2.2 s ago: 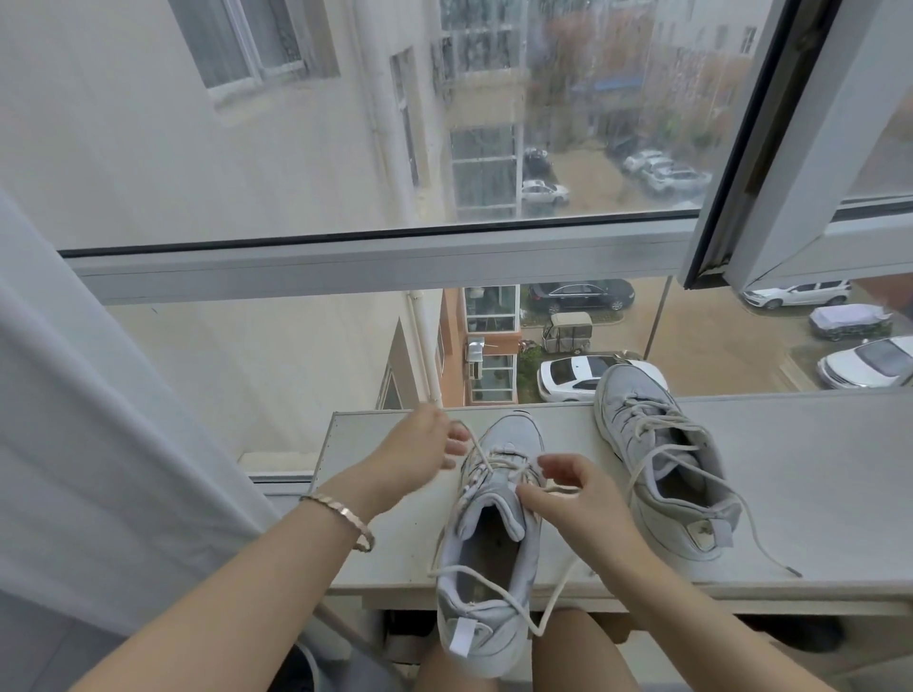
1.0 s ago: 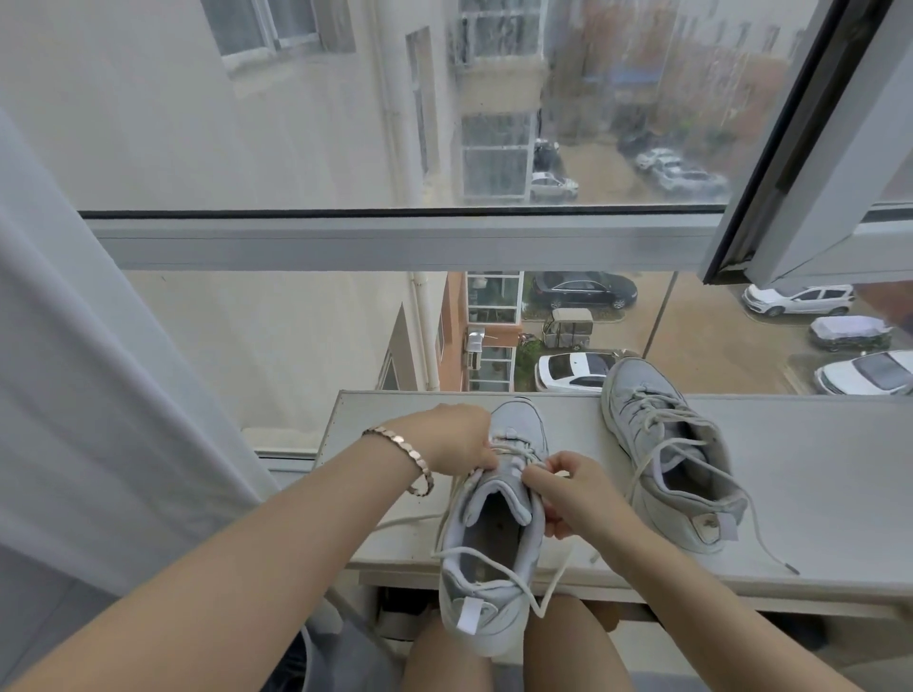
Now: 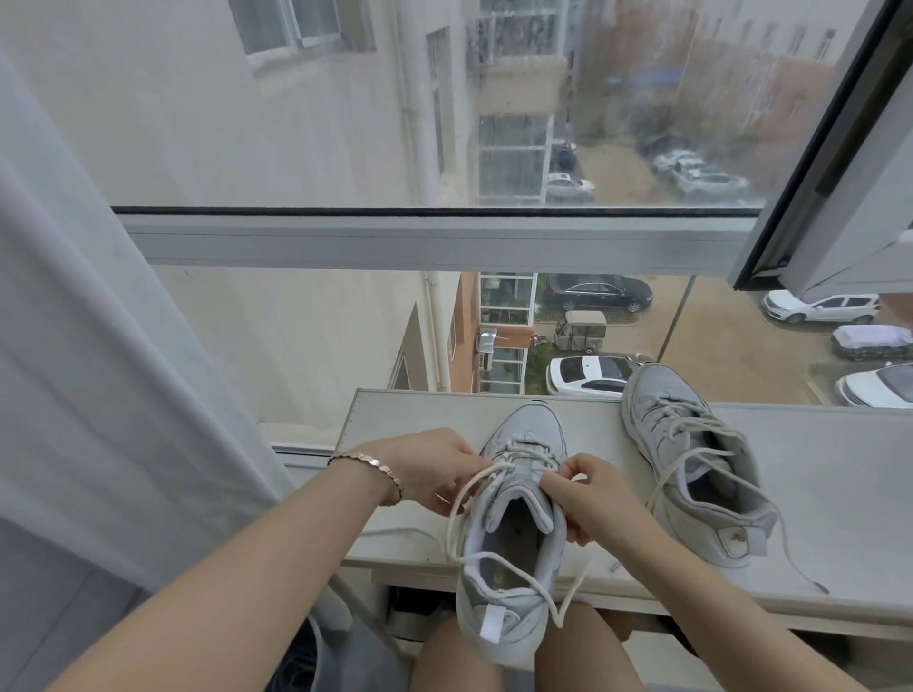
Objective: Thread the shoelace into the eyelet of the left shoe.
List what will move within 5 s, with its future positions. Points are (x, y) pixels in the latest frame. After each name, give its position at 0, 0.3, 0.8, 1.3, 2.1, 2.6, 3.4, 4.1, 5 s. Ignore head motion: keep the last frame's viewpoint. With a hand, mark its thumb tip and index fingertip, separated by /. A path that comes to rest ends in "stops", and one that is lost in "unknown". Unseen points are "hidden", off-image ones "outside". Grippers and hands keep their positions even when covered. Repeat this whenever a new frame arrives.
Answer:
white shoelace: (495, 469) (490, 462) (466, 432) (475, 434) (502, 457) (514, 455) (521, 453) (531, 459) (525, 461)
left hand: (501, 464)/(479, 486) (464, 451)/(468, 480) (415, 289)/(429, 289) (384, 340)/(406, 344) (485, 431)/(495, 432) (498, 435)/(502, 442) (507, 451)/(513, 461) (526, 461)/(522, 474) (504, 471)/(524, 460)
right hand: (538, 478)/(554, 486) (533, 477)/(549, 485) (502, 419)/(501, 431) (532, 377)/(542, 424) (533, 454)/(525, 458) (526, 460)/(526, 472) (537, 475)/(518, 469) (537, 471)/(524, 470) (536, 472)/(530, 483)

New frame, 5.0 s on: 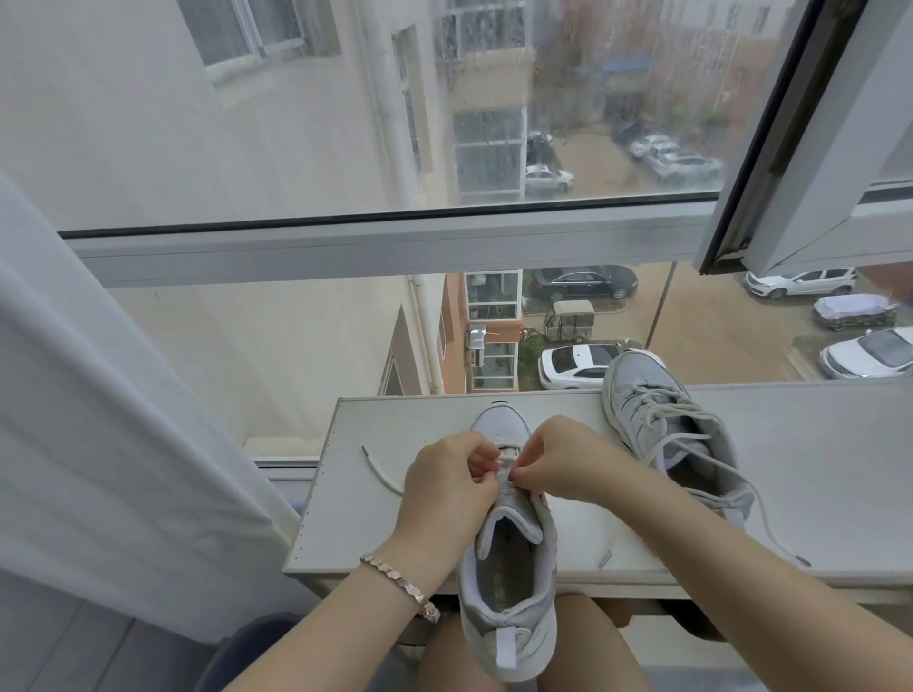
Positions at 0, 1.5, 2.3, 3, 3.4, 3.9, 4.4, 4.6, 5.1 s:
white sneaker: (506, 534) (503, 535) (501, 530) (501, 522) (504, 523) (498, 518) (499, 523) (497, 521) (476, 504)
white shoelace: (506, 459) (500, 464) (506, 459) (500, 453) (515, 463) (536, 428) (515, 451) (502, 453) (517, 474)
left hand: (486, 472)/(505, 459) (499, 481)/(491, 470) (485, 470)/(489, 450) (483, 496)/(490, 479) (482, 486)/(492, 473) (469, 500)/(482, 479) (473, 478)/(481, 455) (476, 475)/(482, 454) (447, 455)/(464, 426)
right hand: (518, 470)/(514, 481) (505, 470)/(517, 495) (517, 455)/(517, 459) (499, 458)/(518, 473) (513, 467)/(548, 487) (704, 280)/(717, 301) (512, 439)/(522, 436) (508, 437)/(526, 460) (596, 422)/(605, 457)

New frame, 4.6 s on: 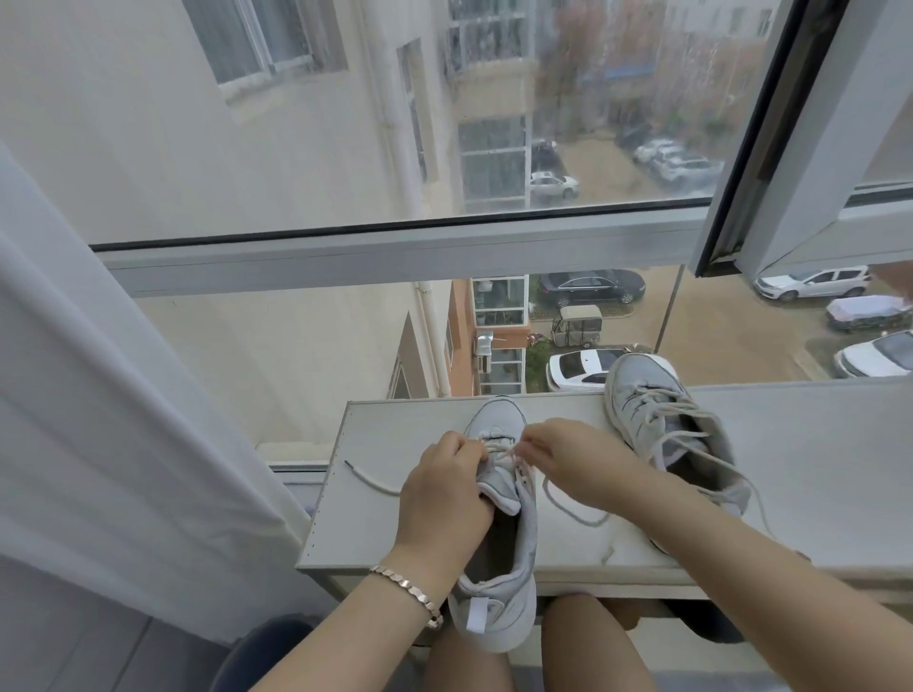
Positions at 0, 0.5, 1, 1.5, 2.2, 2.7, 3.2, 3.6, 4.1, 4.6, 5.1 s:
white sneaker: (501, 517) (481, 500) (475, 515) (475, 515) (476, 490) (472, 490) (468, 491) (469, 491) (469, 493) (467, 496) (460, 500)
white shoelace: (506, 452) (520, 472) (566, 446) (550, 403) (503, 457) (501, 463) (497, 463) (494, 461) (503, 466) (485, 456) (482, 455)
left hand: (481, 474)/(487, 454) (453, 455)/(470, 427) (595, 437)/(580, 379) (537, 357)/(559, 309) (487, 500)/(483, 482) (496, 490)/(491, 479) (498, 486)/(493, 479) (495, 483)/(491, 482) (497, 482)/(491, 482) (503, 487)/(498, 476) (500, 488)/(507, 477)
right hand: (511, 436)/(530, 459) (596, 421)/(606, 455) (569, 350)/(555, 406) (579, 436)/(564, 461) (518, 466)/(521, 450) (507, 469)/(505, 460) (504, 478)/(502, 469) (494, 476)/(500, 469) (500, 481)/(517, 476) (487, 483)/(476, 475) (496, 494)/(491, 490)

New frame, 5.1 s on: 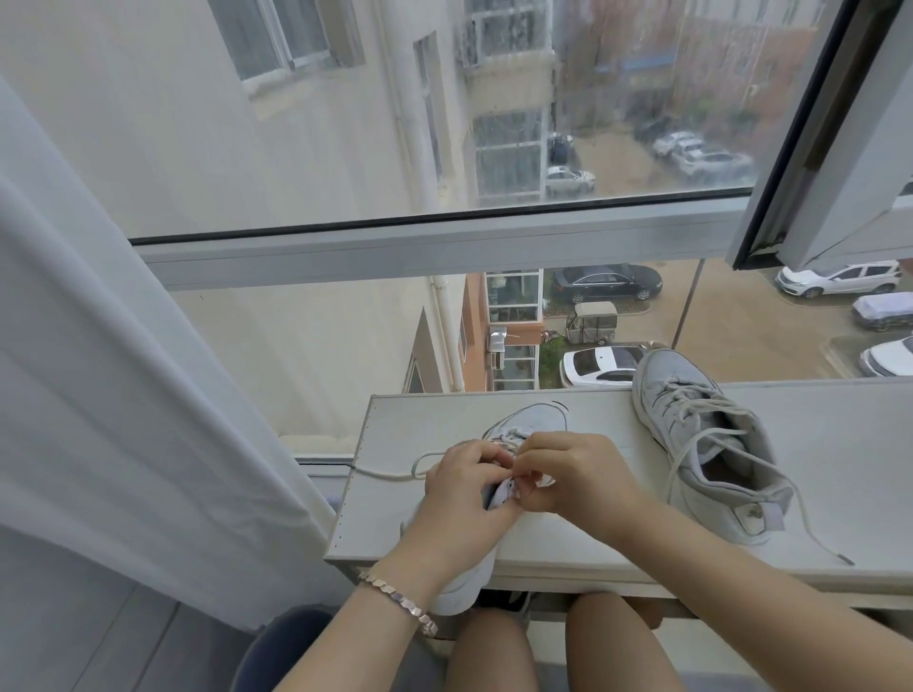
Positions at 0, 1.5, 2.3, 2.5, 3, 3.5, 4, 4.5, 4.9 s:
white sneaker: (494, 494) (511, 489) (511, 489) (512, 495) (505, 492) (544, 504) (535, 506) stops
white shoelace: (511, 449) (531, 447) (543, 447) (526, 438) (502, 434) (505, 449) (487, 428) (502, 439) (488, 450)
left hand: (529, 483)/(535, 472) (538, 458)/(517, 448) (546, 459)/(521, 443) (545, 447)/(523, 438) (468, 451)/(472, 446) (458, 435)/(446, 477) (434, 372)/(449, 368) (483, 381)/(489, 436) (470, 427)/(474, 430)
right hand: (525, 489)/(521, 484) (581, 443)/(596, 454) (595, 425)/(603, 470) (540, 439)/(553, 456) (515, 441)/(536, 450) (561, 444)/(570, 451) (510, 409)/(520, 451) (504, 417)/(505, 433) (495, 446)/(503, 439)

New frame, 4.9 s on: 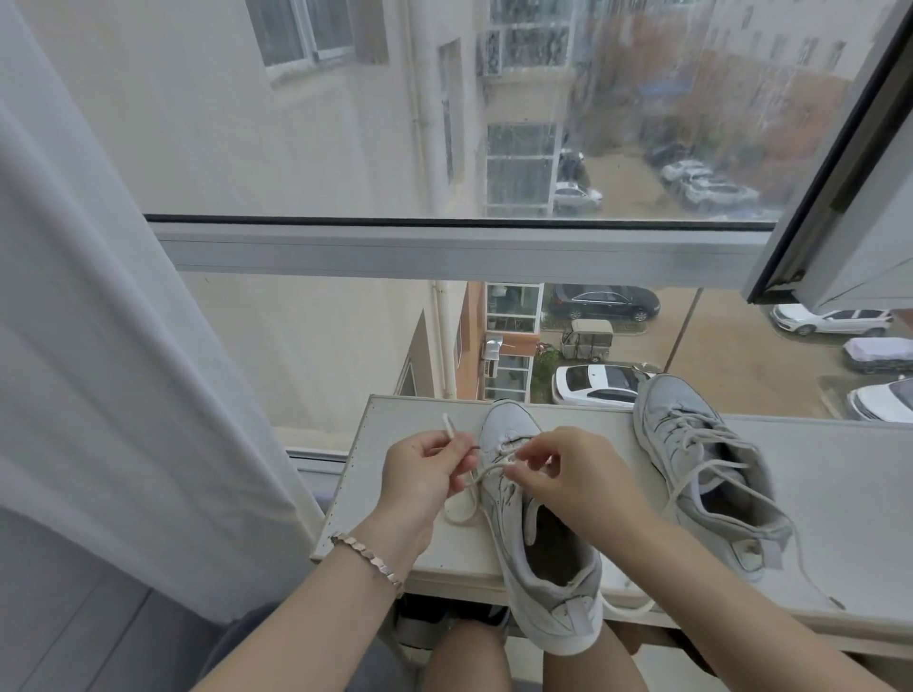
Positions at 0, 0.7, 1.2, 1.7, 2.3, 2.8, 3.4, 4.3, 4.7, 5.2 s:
white shoelace: (489, 462) (505, 460) (504, 459) (507, 456) (518, 452) (517, 458) (522, 463) (526, 463) (527, 464) (519, 463)
left hand: (473, 437)/(477, 441) (505, 468)/(502, 466) (511, 467)/(512, 469) (500, 478)/(513, 468) (514, 464)/(518, 462) (505, 470)/(513, 479) (507, 473)/(516, 473) (513, 490)/(536, 482) (519, 481)/(523, 481) (511, 481)/(521, 477)
right hand: (498, 459)/(505, 452) (520, 464)/(506, 471) (507, 466)/(506, 465) (512, 467)/(506, 464) (512, 468)/(505, 463) (496, 496)/(513, 475) (534, 510)/(512, 479) (536, 512)/(512, 483) stops

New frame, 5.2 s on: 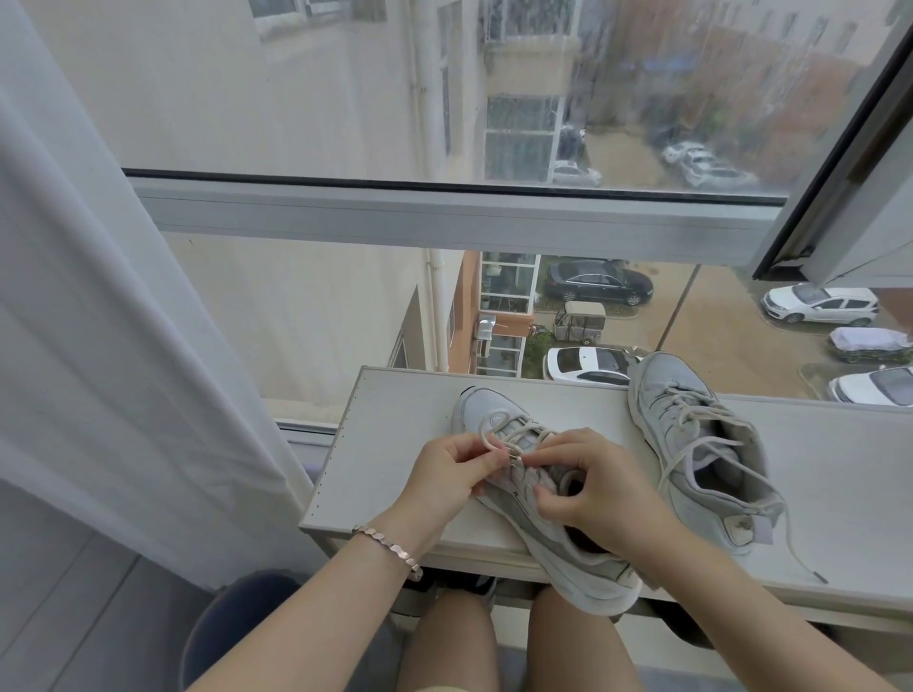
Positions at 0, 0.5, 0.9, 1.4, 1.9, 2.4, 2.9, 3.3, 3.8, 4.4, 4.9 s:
white sneaker: (539, 499) (542, 501) (546, 500) (547, 502) (549, 501) (552, 504) (552, 488) (565, 492) (567, 498) (537, 479) (538, 481)
white shoelace: (514, 437) (513, 440) (511, 438) (512, 440) (505, 439) (508, 442) (512, 424) (550, 427) (537, 421) (558, 430) (524, 427)
left hand: (505, 454)/(515, 450) (519, 463)/(525, 460) (531, 460)/(530, 449) (514, 451)/(515, 488) (519, 459)/(523, 478) (529, 455)/(533, 475) (585, 474)/(526, 424) (553, 483)/(542, 437) (564, 474)/(560, 430) (532, 450)/(519, 426) (528, 449)/(518, 431)
right hand: (530, 487)/(510, 458) (534, 484)/(516, 451) (529, 483)/(520, 453) (525, 466)/(517, 470) (530, 459)/(541, 441) (530, 464)/(541, 445) (531, 443)/(550, 443) (566, 432)/(572, 445) (534, 419)/(548, 443) (608, 392)/(625, 412) (509, 393)/(521, 429)

